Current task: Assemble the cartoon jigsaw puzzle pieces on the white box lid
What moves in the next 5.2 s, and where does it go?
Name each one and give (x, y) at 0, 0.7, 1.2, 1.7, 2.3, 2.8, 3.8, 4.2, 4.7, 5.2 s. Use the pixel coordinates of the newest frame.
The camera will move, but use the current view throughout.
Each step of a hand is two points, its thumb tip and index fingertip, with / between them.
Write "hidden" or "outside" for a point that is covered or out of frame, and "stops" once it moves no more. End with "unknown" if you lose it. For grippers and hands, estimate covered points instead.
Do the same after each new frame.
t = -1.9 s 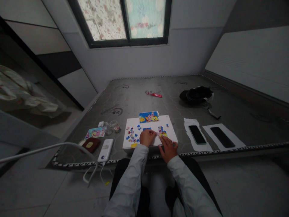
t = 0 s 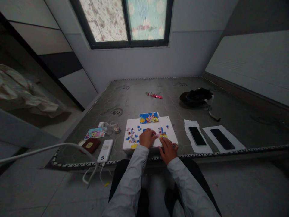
left hand: (157, 136)/(155, 134) (158, 136)/(156, 134) (158, 137)/(155, 135) (157, 137)/(155, 135) (139, 129)/(137, 130) (135, 132)/(134, 133) (134, 142)/(133, 139) (124, 136)/(125, 134) (129, 134)/(128, 134) (129, 134)/(127, 133)

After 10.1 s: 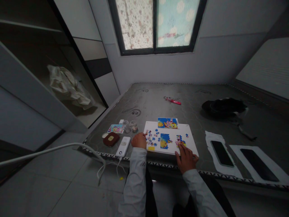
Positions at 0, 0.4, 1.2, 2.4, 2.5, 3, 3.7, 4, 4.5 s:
left hand: (145, 137)/(145, 137) (142, 139)/(144, 138) (145, 141)/(144, 140) (145, 141)/(145, 139) (145, 141)/(145, 139) (145, 139)/(146, 135) (155, 146)/(155, 144) (156, 145)/(155, 143) (158, 144)/(156, 144)

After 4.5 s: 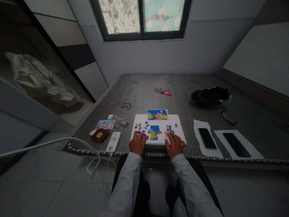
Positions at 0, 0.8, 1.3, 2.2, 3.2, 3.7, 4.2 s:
blue puzzle piece: (144, 131) (156, 127) (161, 126) stops
left hand: (147, 136)/(145, 136) (154, 128)/(154, 127) (156, 132)/(157, 129) (156, 133)/(158, 131) (156, 136)/(157, 134) (155, 146)/(157, 138) (155, 150)/(154, 138)
right hand: (167, 139)/(167, 133) (160, 126)/(159, 128) (163, 124)/(163, 126) (160, 124)/(161, 126) (176, 129)/(176, 129) (170, 143)/(168, 138) (170, 144)/(169, 137)

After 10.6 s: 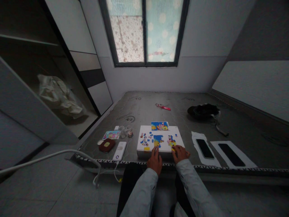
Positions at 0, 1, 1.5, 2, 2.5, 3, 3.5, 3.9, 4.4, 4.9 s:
blue puzzle piece: (152, 137) (152, 137) (151, 135) (152, 134) (164, 140) (165, 135) (163, 136) stops
left hand: (159, 157)/(159, 147) (151, 137)/(151, 136) (152, 135)/(150, 135) (153, 135)/(153, 134) (162, 140)/(163, 139) (160, 141)/(161, 138) stops
right hand: (174, 150)/(173, 147) (174, 149)/(173, 146) (174, 149)/(173, 146) (174, 149)/(173, 146) (164, 139)/(164, 142) (165, 133)/(166, 136) stops

